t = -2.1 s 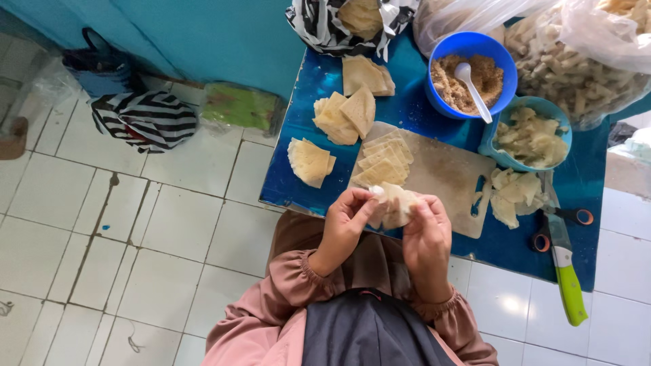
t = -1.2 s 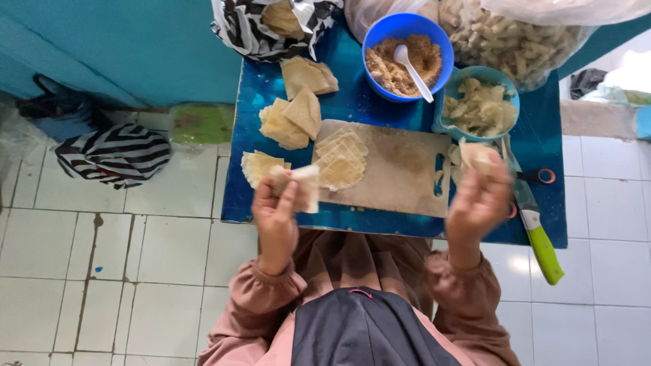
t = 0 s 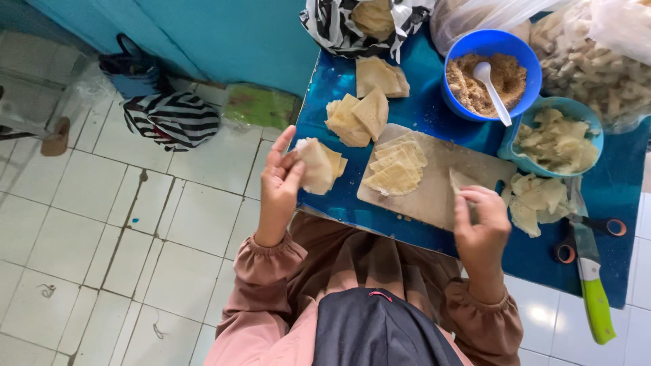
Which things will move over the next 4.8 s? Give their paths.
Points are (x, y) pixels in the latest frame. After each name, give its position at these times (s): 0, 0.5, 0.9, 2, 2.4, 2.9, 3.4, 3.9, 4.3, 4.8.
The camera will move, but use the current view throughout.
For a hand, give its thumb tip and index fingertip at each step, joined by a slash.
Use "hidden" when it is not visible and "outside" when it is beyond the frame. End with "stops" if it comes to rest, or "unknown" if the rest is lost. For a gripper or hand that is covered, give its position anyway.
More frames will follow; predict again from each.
thin pale pastry wrapper: (312, 165) (412, 192) (395, 174) (395, 174) hidden hidden hidden hidden hidden hidden
speckled pastry wrapper: (463, 185) (467, 210) (470, 227) (548, 204) stops
pastry wrapper with small holes: hidden hidden hidden (313, 153) (329, 157) (357, 184) (368, 193) (377, 214) (410, 215) (424, 233)
thin pale pastry wrapper: hidden hidden hidden hidden hidden hidden hidden hidden (368, 199) (409, 257)
left hand: (302, 164)/(291, 129) (398, 204)/(405, 174) (359, 187)/(364, 174) (285, 154)/(284, 146) (306, 165)/(304, 162) (345, 188)/(341, 167) (354, 189)/(342, 182) (377, 230)/(375, 212) (344, 191)/(352, 185) (398, 228)/(417, 237)
right hand: (460, 198)/(463, 198) (398, 237)/(403, 213) (485, 224)/(485, 214) (318, 155)/(319, 153) (340, 157)/(336, 155) (373, 176)/(361, 172) (392, 205)/(382, 199) (394, 214)/(390, 212) (442, 225)/(433, 220) (432, 261)/(434, 256)

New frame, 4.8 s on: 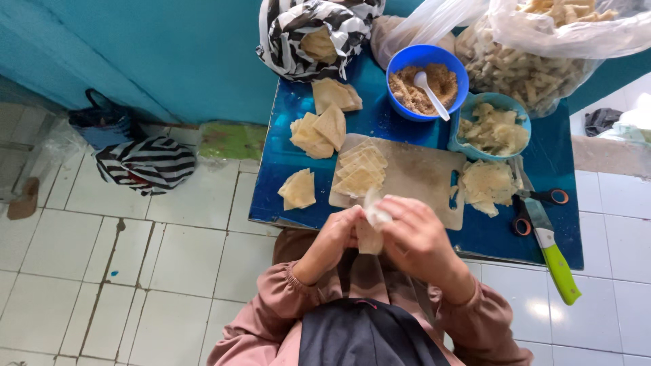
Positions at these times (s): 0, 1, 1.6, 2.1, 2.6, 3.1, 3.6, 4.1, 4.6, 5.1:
pastry wrapper with small holes: (376, 210) (417, 171) (424, 167) stops
thin pale pastry wrapper: (368, 236) (403, 214) (357, 211) (347, 207) (344, 180) (348, 175) hidden hidden hidden hidden
fan-shaped pastry wrapper: hidden hidden hidden hidden hidden (316, 184) (322, 180) (325, 170) (334, 174) (292, 158)
left hand: (356, 213)/(374, 219) (400, 215)/(400, 185) (359, 214)/(354, 188) (336, 205)/(338, 194) (322, 179)/(318, 165) (303, 180)/(297, 180) (311, 192)/(309, 180) (303, 180)/(298, 166) (312, 182)/(311, 172) (280, 185)/(282, 181)
right hand: (386, 233)/(385, 227) (433, 158)/(431, 146) (377, 207)/(377, 202) (365, 209)/(362, 206) (362, 179)/(365, 177) (318, 192)/(319, 185) (317, 180)/(317, 178) (345, 162)/(346, 161) (338, 169)/(330, 166) (298, 163)/(292, 153)

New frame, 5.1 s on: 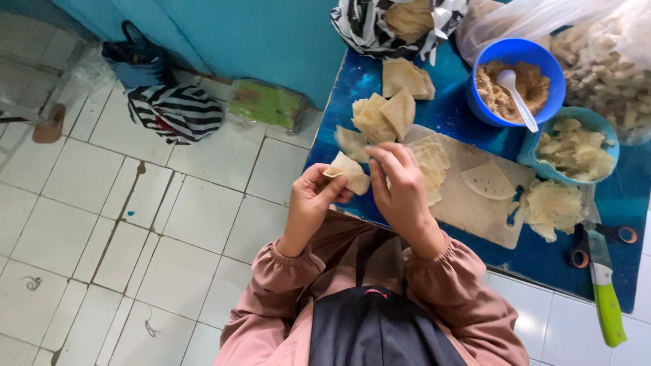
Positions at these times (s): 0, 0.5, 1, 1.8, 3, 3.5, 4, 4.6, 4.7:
thin pale pastry wrapper: (348, 173) (392, 227) (421, 213) (422, 194) (422, 194) hidden hidden hidden hidden
triangular pastry wrapper: hidden hidden hidden (371, 205) (391, 215) (414, 205) stops
left hand: (341, 178)/(342, 173) (395, 236)/(395, 203) (417, 208)/(416, 192) (374, 198)/(375, 186) (393, 209)/(397, 201) (414, 199)/(414, 186) (412, 196)/(411, 188) stops
right hand: (373, 161)/(370, 150) (407, 235)/(411, 227) (434, 216)/(439, 213) (427, 218)/(428, 211) (431, 217)/(430, 211) (425, 208)/(433, 204) (539, 178)/(557, 165) (521, 160)/(525, 154) (519, 159)/(527, 153)

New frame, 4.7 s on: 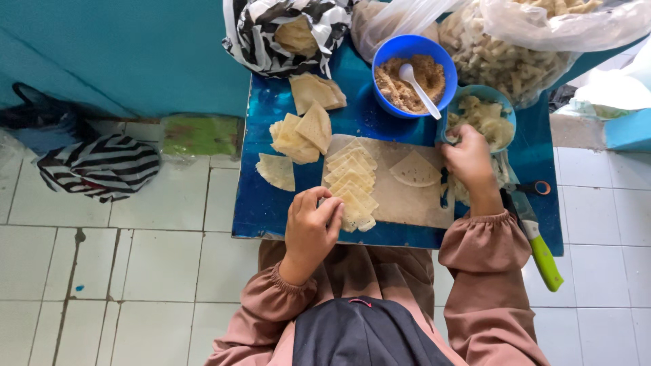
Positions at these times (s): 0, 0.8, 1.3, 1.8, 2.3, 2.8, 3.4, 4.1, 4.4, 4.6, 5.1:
left hand: (341, 206)/(338, 200) (334, 204)/(330, 200) (332, 205)/(325, 196) (333, 204)/(327, 193) (335, 206)/(335, 185) (335, 208)/(337, 187) (333, 206)/(335, 185) (336, 206)/(339, 186) stops
right hand: (438, 144)/(444, 136) (385, 210)/(346, 189) (378, 197)/(360, 185) (383, 187)/(340, 181) (390, 170)/(362, 157) (378, 172)/(350, 159) (378, 162)/(352, 142) (470, 166)/(471, 122) (476, 178)/(466, 148) (489, 162)/(491, 132) (395, 178)/(368, 162)

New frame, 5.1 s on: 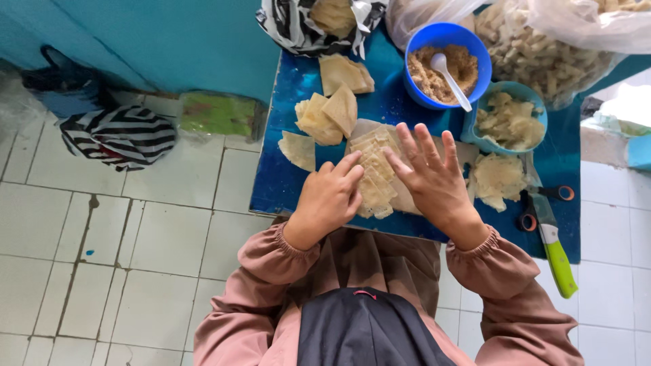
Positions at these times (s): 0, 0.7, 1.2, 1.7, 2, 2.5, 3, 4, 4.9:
white plastic spoon: (450, 79) (450, 79) (450, 79) (450, 79) (450, 79) (450, 79) (450, 79) (485, 55) (497, 82)
pastry wrapper with small holes: (436, 160) (436, 160) (437, 163) (517, 177) stops
triangular pastry wrapper: (376, 202) (376, 202) (376, 202) (376, 202) (375, 199) (419, 182) (439, 186) (451, 179) (448, 185)
left hand: (357, 191)/(360, 172) (356, 191)/(358, 174) (360, 192)/(364, 163) (365, 191)/(364, 145) (360, 174)/(360, 134) (360, 173)/(357, 137) (362, 173)/(366, 169) (427, 180)/(426, 166) (426, 181)/(431, 163)
right hand: (417, 166)/(390, 148) (489, 161)/(480, 143) (453, 177)/(448, 159) (524, 207)/(530, 182) (395, 204)/(412, 170) (444, 188)/(461, 154) (479, 161)/(487, 148) (501, 39)/(495, 44) (545, 58)/(521, 69)

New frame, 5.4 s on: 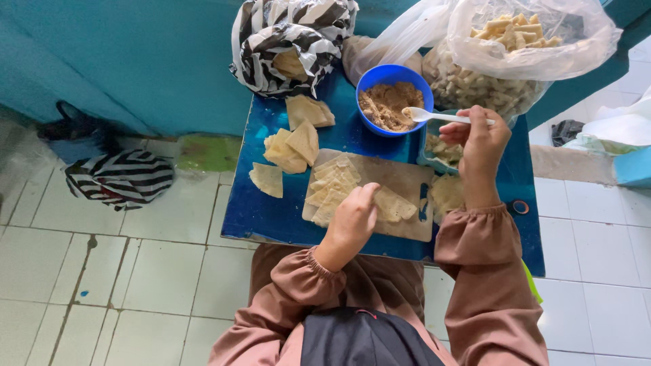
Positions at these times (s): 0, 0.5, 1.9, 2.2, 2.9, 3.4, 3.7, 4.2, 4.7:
white plastic spoon: (439, 117) (426, 209) (400, 111) stops
left hand: (374, 204)/(378, 185) (374, 205)/(377, 183) (391, 211)/(389, 206) (386, 215)/(390, 207) (385, 215)/(390, 208) (386, 224)/(390, 211) (384, 215)/(388, 211) (381, 208)/(383, 203) (379, 216)/(382, 212)
right hand: (477, 101)/(461, 110) (455, 212)/(442, 210) (418, 209)/(433, 212) (416, 207)/(422, 210) (408, 208)/(406, 203) (406, 212)/(407, 208) (402, 209)/(404, 206) (399, 211)/(402, 207) (401, 219)/(399, 211)

